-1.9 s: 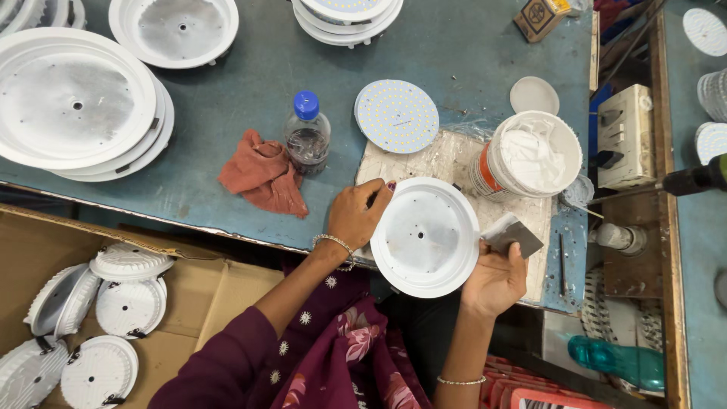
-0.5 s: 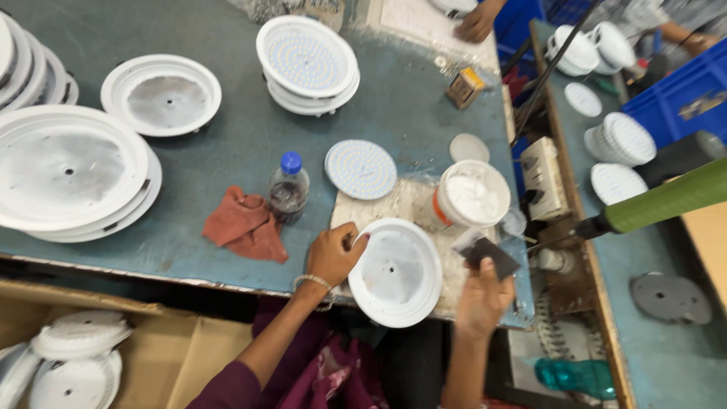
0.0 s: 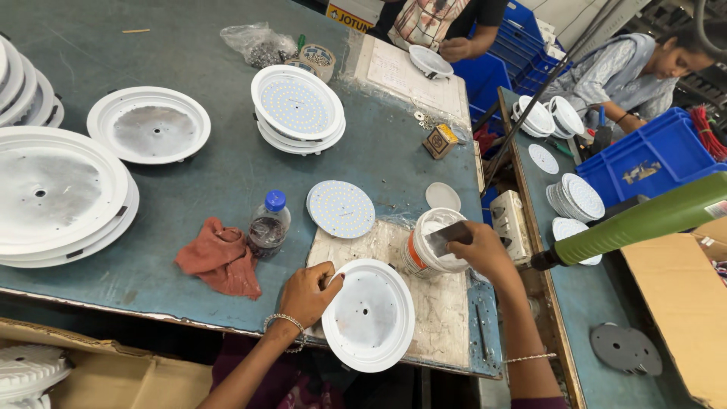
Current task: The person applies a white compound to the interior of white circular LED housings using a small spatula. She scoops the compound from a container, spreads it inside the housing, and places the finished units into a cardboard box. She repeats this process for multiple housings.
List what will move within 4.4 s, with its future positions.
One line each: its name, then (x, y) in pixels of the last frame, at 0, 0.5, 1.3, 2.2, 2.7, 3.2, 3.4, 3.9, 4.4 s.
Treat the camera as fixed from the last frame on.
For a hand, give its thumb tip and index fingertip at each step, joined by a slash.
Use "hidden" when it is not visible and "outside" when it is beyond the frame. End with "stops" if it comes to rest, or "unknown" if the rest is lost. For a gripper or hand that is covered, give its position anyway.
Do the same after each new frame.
small metal spatula: (450, 237) (458, 239) (465, 237) (407, 288) (379, 315) (409, 291) (397, 280) (366, 274) (358, 324)
left hand: (342, 276)/(322, 290) (343, 276)/(323, 289) (343, 274)/(328, 284) (344, 270)/(333, 285) (344, 268)/(335, 283) (342, 267)/(337, 281) stops
right hand: (449, 246)/(450, 238) (457, 247)/(454, 237) (467, 240)/(462, 229) (412, 297)/(413, 277) (382, 340)/(376, 313) (409, 290)/(414, 296) (396, 280)/(400, 291) (360, 279)/(368, 277) (385, 334)/(348, 322)

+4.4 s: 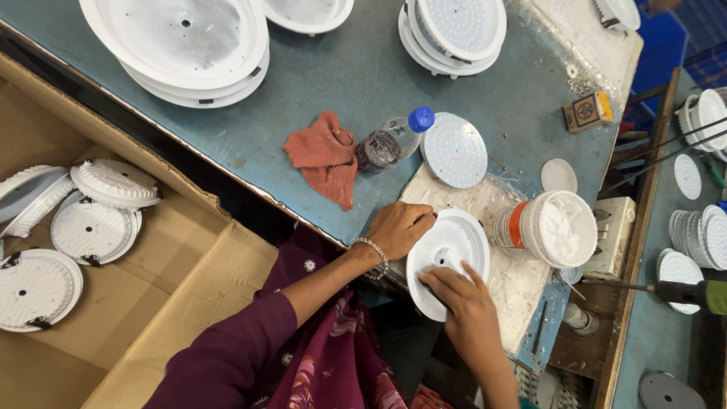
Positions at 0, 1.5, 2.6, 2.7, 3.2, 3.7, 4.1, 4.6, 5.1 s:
small metal spatula: (432, 278) (434, 268) (461, 271) (459, 289) (462, 257) (458, 293) (444, 264) (453, 316) (453, 251)
right hand: (454, 300)/(423, 273) (445, 285)/(433, 258) (470, 281)/(468, 262) (464, 299)/(461, 277) (471, 267)/(465, 249) (459, 294)/(462, 282) (436, 265)/(438, 248) (451, 313)/(431, 293) (458, 261)/(455, 232)

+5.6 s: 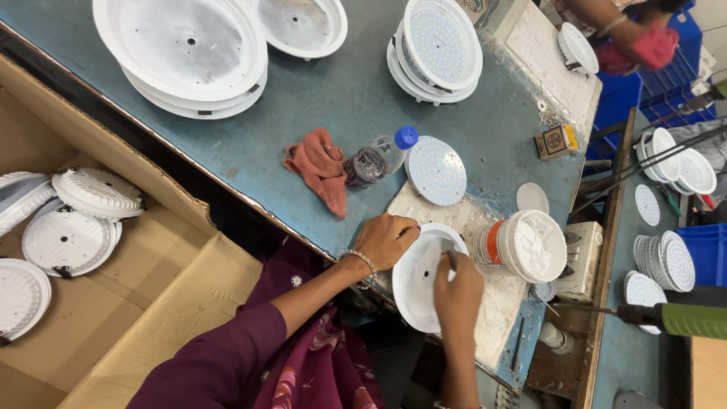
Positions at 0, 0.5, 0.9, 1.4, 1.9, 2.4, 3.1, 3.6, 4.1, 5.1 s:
small metal spatula: (449, 254) (455, 294) (428, 297) (429, 280) (552, 237) (537, 234) (560, 253) (513, 246) (490, 271) (502, 299)
round LED circuit board: (436, 170) (436, 170) (436, 170) (436, 170) (438, 169) (433, 167) (467, 222) (469, 246) (457, 257) (478, 304)
left hand: (416, 228)/(412, 236) (415, 227)/(410, 237) (417, 225)/(409, 236) (419, 225)/(407, 234) (461, 202)/(451, 144) (454, 205)/(455, 133) (459, 190)/(479, 200) (445, 207)/(483, 220) (440, 224)/(469, 238) (476, 310)/(487, 268)
right hand: (444, 257)/(446, 251) (457, 299)/(446, 275) (431, 310)/(436, 291) (438, 295)/(437, 275) (561, 248)/(571, 232) (537, 241)/(551, 221) (564, 258)/(585, 255) (503, 261)/(519, 238) (482, 287)/(489, 263) (496, 296)/(487, 299)

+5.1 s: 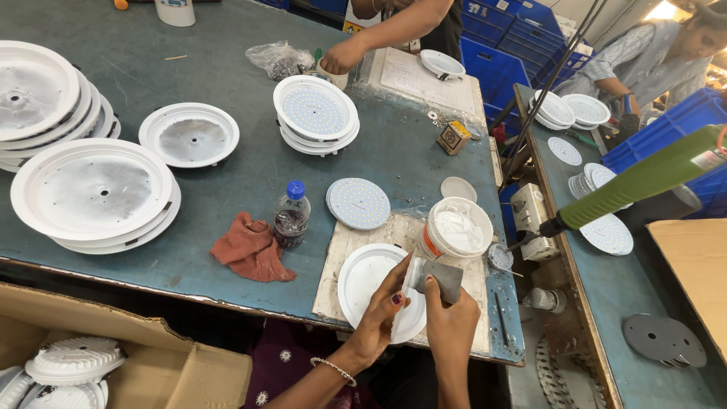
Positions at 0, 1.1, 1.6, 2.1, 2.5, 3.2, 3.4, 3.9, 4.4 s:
small metal spatula: (438, 279) (407, 332) (417, 312) (431, 294) (411, 330) (421, 313) (440, 289) (400, 333) (406, 320)
round LED circuit board: (407, 291) (394, 287) (396, 286) (397, 281) (391, 282) (396, 286) (403, 292) (397, 285) (390, 279)
left hand: (400, 296)/(411, 259) (374, 261)/(404, 267) (384, 271)/(397, 256) (383, 271)/(394, 252) (368, 258)/(401, 261) (383, 274)/(397, 261) (385, 277)/(404, 268) (372, 262)/(410, 270) (361, 250)/(400, 252)
right hand: (430, 279)/(429, 285) (408, 329)/(402, 308) (411, 314)/(413, 295) (417, 299)/(420, 283) (412, 328)/(399, 308) (416, 315)/(419, 294) (426, 290)/(430, 273) (411, 338)/(403, 307) (418, 327)/(413, 304)

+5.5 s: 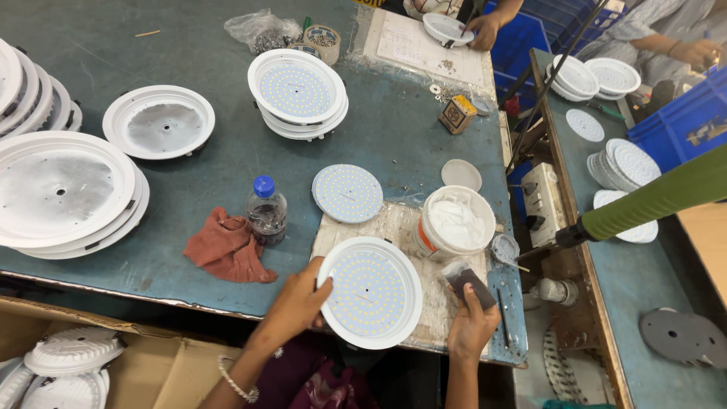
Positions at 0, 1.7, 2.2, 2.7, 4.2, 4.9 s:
small metal spatula: (468, 285) (457, 270) hidden hidden (452, 282) (447, 282)
white round LED housing: (369, 292) hidden hidden hidden (377, 92) (377, 92)
round LED circuit board: (368, 291) hidden hidden hidden (376, 92) (376, 92)
white round LED housing: (73, 351) (73, 351) (53, 334) (68, 334) (377, 285) (372, 283)
left hand: (333, 279)/(334, 272) (119, 382)/(105, 405) (83, 344)/(43, 324) (102, 343)/(104, 347) (343, 241)/(364, 246) (331, 234)/(365, 236)

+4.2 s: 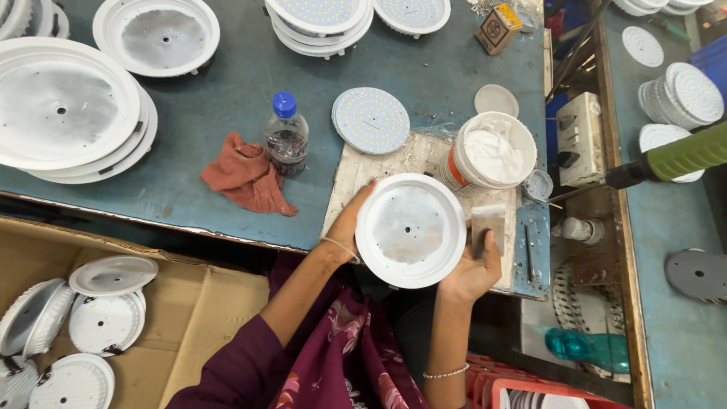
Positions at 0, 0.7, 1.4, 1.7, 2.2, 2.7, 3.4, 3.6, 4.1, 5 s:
small metal spatula: (487, 229) (482, 229) (506, 152) (496, 161) (503, 149) (502, 149) (513, 151) (466, 194) (403, 238) (429, 214)
white round LED housing: (410, 231) (406, 229) (406, 237) (404, 238) (402, 239) (401, 240) (399, 235) (402, 236) (402, 238) (407, 245)
left hand: (372, 182)/(394, 189) (359, 174)/(396, 177) (379, 196)/(395, 186) (378, 195)/(393, 187) (376, 196)/(392, 187) (376, 196)/(392, 188) (372, 190)/(388, 183) (374, 190)/(390, 184) (371, 191)/(387, 185) (393, 209)/(404, 188)
right hand: (491, 236)/(486, 227) (489, 236)/(483, 226) (510, 156)/(510, 148) (491, 164)/(490, 160) (500, 150)/(513, 127) (495, 145)/(515, 128) (518, 150)/(517, 138) (482, 208)/(477, 187) (408, 255)/(406, 232) (425, 215)/(430, 218)

